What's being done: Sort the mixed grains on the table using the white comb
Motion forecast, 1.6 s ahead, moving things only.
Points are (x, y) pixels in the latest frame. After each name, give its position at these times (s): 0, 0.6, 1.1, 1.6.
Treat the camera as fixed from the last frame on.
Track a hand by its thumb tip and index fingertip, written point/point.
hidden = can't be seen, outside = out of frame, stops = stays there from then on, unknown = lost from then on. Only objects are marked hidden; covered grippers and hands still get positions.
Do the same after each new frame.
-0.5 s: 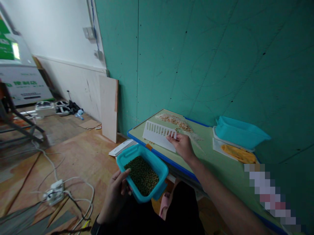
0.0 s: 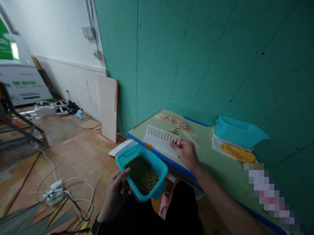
white slotted plastic comb: (161, 140) (165, 133) (162, 135) (158, 138)
right hand: (170, 142)/(169, 147) (172, 135)/(171, 137) (169, 136)/(168, 137) (166, 139)/(164, 141)

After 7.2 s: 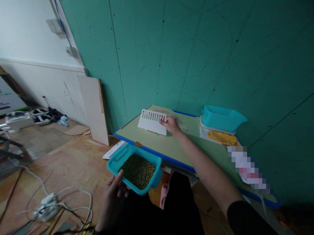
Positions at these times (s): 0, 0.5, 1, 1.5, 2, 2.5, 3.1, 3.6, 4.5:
white slotted plastic comb: (153, 121) (150, 123) (147, 125) (144, 127) (143, 129) (146, 129) (168, 132) (170, 140) (151, 136)
right hand: (158, 121)/(159, 122) (154, 122)/(157, 124) (152, 124)/(153, 125) (150, 126)/(151, 127) (148, 127)/(150, 129) (152, 128)/(154, 128) (175, 132)/(175, 132) (177, 142)/(177, 142) (158, 139)/(157, 139)

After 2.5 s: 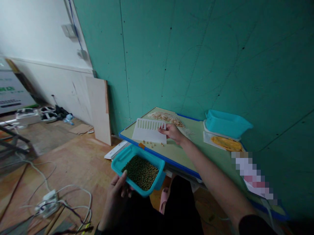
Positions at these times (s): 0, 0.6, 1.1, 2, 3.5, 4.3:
white slotted plastic comb: (150, 131) (172, 135) (174, 143) (155, 138) (166, 121) (162, 121)
left hand: (128, 172)/(124, 186) (128, 172)/(128, 184) (128, 172)/(130, 179) (126, 171)/(126, 187) unknown
right hand: (156, 131)/(158, 131) (179, 136)/(179, 136) (182, 145)/(181, 145) (162, 141)/(161, 142) (170, 122)/(171, 124) (167, 123)/(167, 124)

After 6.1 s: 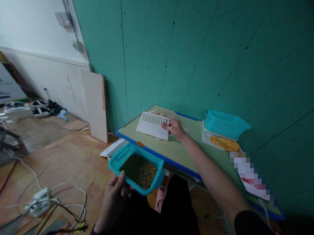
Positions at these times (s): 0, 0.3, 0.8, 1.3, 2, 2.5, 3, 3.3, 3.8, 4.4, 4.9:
white slotted plastic comb: (153, 125) (152, 127) (151, 128) (150, 129) (189, 145) (169, 153) (165, 143) (159, 143) (156, 148) (135, 146) (139, 124)
right hand: (159, 126)/(161, 127) (158, 126)/(160, 128) (157, 128)/(160, 129) (157, 129)/(160, 130) (196, 150)/(195, 154) (181, 160)/(177, 159) (174, 149)/(172, 148) (168, 146)/(166, 146) (167, 152)/(164, 150) (150, 154)/(141, 148) (134, 132)/(134, 133)

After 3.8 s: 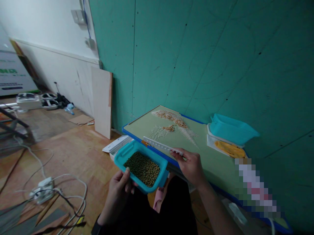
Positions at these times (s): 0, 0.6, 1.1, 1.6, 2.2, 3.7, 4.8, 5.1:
white slotted plastic comb: (161, 148) (141, 144) (145, 123) (152, 128) (165, 135) (159, 154) (193, 138) (190, 132)
right hand: (172, 152)/(169, 150) (155, 153)/(147, 147) (140, 130)/(140, 131) (150, 136)/(149, 139) (174, 146)/(169, 141) (176, 162)/(165, 154) (201, 144)/(199, 148) (196, 137)/(195, 142)

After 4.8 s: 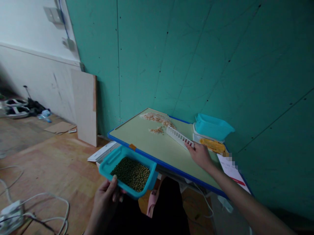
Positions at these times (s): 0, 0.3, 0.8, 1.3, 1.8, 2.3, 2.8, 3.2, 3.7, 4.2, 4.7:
white slotted plastic comb: (180, 138) (177, 133) (174, 134) (171, 134) (168, 135) (166, 136) (164, 135) (162, 135) (160, 136) stops
right hand: (186, 143)/(185, 147) (182, 137)/(182, 142) (178, 137)/(179, 143) (176, 136)/(178, 143) (174, 137)/(174, 141) (172, 138)/(172, 141) (170, 138)/(170, 140) (168, 138)/(167, 140) (166, 138)/(164, 140) stops

